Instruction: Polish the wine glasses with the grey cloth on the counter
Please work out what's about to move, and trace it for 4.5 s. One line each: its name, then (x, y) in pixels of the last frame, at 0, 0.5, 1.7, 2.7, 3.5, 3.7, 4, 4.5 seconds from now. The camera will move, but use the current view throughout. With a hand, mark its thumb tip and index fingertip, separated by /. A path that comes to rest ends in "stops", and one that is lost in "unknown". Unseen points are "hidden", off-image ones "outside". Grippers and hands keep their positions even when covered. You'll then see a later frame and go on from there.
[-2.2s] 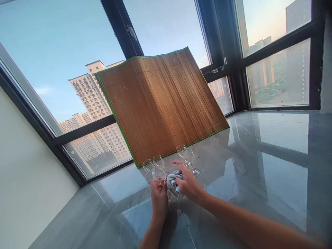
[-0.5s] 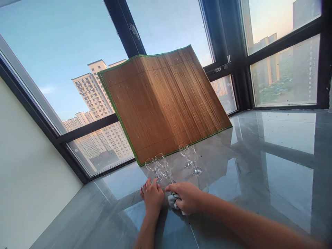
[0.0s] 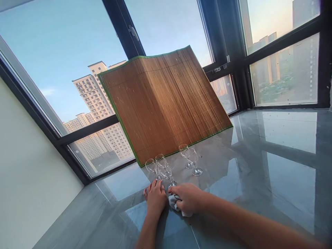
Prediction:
grey cloth: (175, 203) (175, 202) (178, 193) (179, 184) stops
clear wine glass: (151, 169) (151, 172) (154, 177) stops
left hand: (160, 187)/(161, 181) (155, 182)/(151, 179) (159, 180)/(159, 180) (162, 181)/(161, 181) stops
right hand: (179, 203)/(171, 197) (180, 202)/(170, 194) (181, 193)/(175, 189) (182, 184)/(177, 179) (181, 183)/(174, 174) (180, 185)/(174, 176) (181, 188)/(175, 177) (181, 187)/(173, 172)

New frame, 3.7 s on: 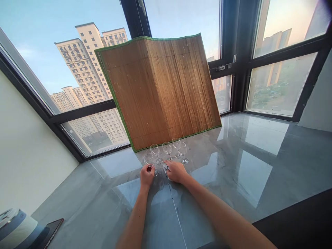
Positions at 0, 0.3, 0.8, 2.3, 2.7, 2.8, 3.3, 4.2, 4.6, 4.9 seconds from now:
grey cloth: (167, 169) (167, 170) (167, 170) (154, 162) (154, 163) (155, 162) (160, 157) (165, 156) (160, 163) (157, 164)
clear wine glass: (149, 163) (149, 163) (149, 162) (152, 163) (153, 164) (154, 163) (156, 163) (154, 162) (152, 161) (150, 161)
left hand: (154, 166)/(154, 166) (154, 166)/(154, 166) (154, 166)/(154, 166) (153, 168)/(154, 167) (154, 168)/(155, 170) (155, 168)/(156, 169) (155, 167)/(156, 169) (155, 166)/(153, 159) stops
right hand: (169, 170)/(164, 163) (169, 172)/(165, 164) (169, 172)/(164, 159) (157, 168)/(152, 155) (158, 167)/(151, 157) (159, 165)/(153, 155) (163, 161)/(159, 152) (167, 159)/(166, 149) (163, 164)/(161, 152) (161, 167)/(159, 152)

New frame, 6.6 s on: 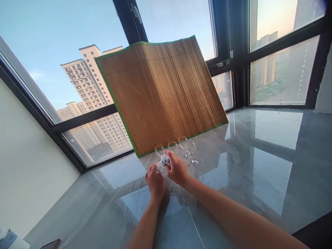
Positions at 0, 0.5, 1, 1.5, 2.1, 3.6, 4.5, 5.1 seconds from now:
grey cloth: (165, 161) (164, 163) (163, 165) (164, 168) (164, 168) (170, 168) (175, 160) (171, 185)
clear wine glass: (161, 167) (160, 167) (159, 168) (161, 171) (161, 170) (165, 169) (160, 164) (153, 168)
left hand: (157, 170)/(159, 163) (159, 170)/(160, 166) (161, 170)/(159, 166) (168, 173)/(165, 168) (168, 173)/(167, 168) (174, 174)/(168, 167) (166, 166)/(163, 166) (155, 165)/(156, 163)
right hand: (170, 165)/(164, 152) (165, 167)/(161, 155) (165, 167)/(160, 153) (163, 173)/(158, 158) (163, 172)/(159, 158) (172, 148)/(166, 158) (181, 143)/(173, 152) (162, 175)/(165, 180)

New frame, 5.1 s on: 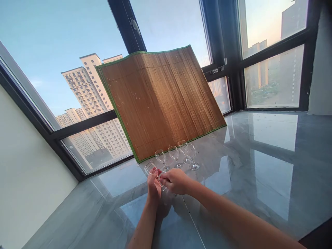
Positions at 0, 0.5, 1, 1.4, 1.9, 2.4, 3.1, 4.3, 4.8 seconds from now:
grey cloth: (172, 192) (174, 198) (176, 200) (177, 197) (178, 197) (178, 197) (177, 198) (177, 204) (183, 205)
clear wine glass: (153, 174) (154, 172) (160, 170) (171, 165) (174, 164) stops
clear wine glass: (161, 159) (161, 159) (161, 159) (161, 159) (161, 159) (161, 159) (161, 159) (143, 174) (127, 177)
left hand: (156, 170)/(156, 168) (139, 172)/(155, 166) (146, 169)/(157, 169) (148, 171)/(151, 171) (152, 170)/(157, 170) (146, 172)/(154, 171) (146, 173)/(149, 170) (152, 172)/(147, 171) (135, 177)/(130, 175)
right hand: (163, 180)/(166, 186) (164, 188)/(163, 190) (164, 188)/(167, 190) (168, 183)/(170, 182) (167, 183)/(167, 180) (162, 186)/(164, 176) (164, 191)/(161, 183) (169, 197)/(162, 192) (175, 195)/(171, 191)

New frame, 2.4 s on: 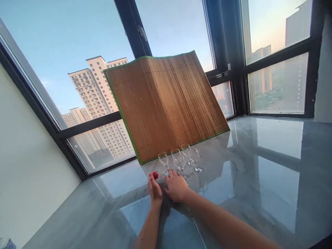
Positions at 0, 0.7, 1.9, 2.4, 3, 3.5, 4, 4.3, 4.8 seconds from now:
grey cloth: (180, 200) (180, 201) (179, 206) (186, 208) (192, 202) (188, 205) (188, 198) (188, 194) (188, 193)
clear wine glass: (180, 165) (180, 165) (180, 165) (180, 165) (180, 165) (164, 172) (158, 176) (148, 176) (128, 185)
clear wine glass: (164, 162) (164, 162) (147, 175) (131, 177) (129, 175) stops
left hand: (149, 173)/(157, 173) (148, 175)/(151, 172) (154, 174)/(150, 173) (137, 178)/(132, 176) (133, 180)/(121, 182) (136, 178)/(128, 180) (160, 180)/(151, 174) (153, 181)/(149, 179) (136, 187)/(131, 186)
right hand: (164, 188)/(166, 178) (166, 194)/(163, 185) (171, 200)/(164, 195) (177, 198)/(173, 193) (184, 190)/(180, 185) (177, 194)/(170, 191) (179, 182)/(176, 183) (180, 179)/(179, 176) (180, 180)/(179, 175)

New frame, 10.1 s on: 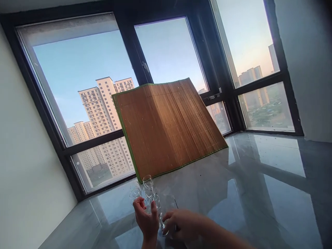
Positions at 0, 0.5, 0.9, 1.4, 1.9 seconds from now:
grey cloth: (179, 239) (190, 225) (186, 213) (182, 200) (183, 193)
clear wine glass: (157, 213) (158, 217) (157, 215) (156, 213) (171, 205)
left hand: (151, 200)/(144, 200) (149, 208)/(151, 202) unknown
right hand: (175, 237)/(162, 236) (180, 208)/(176, 205) (181, 207)/(179, 190) (186, 201)/(177, 185) (186, 195)/(180, 178)

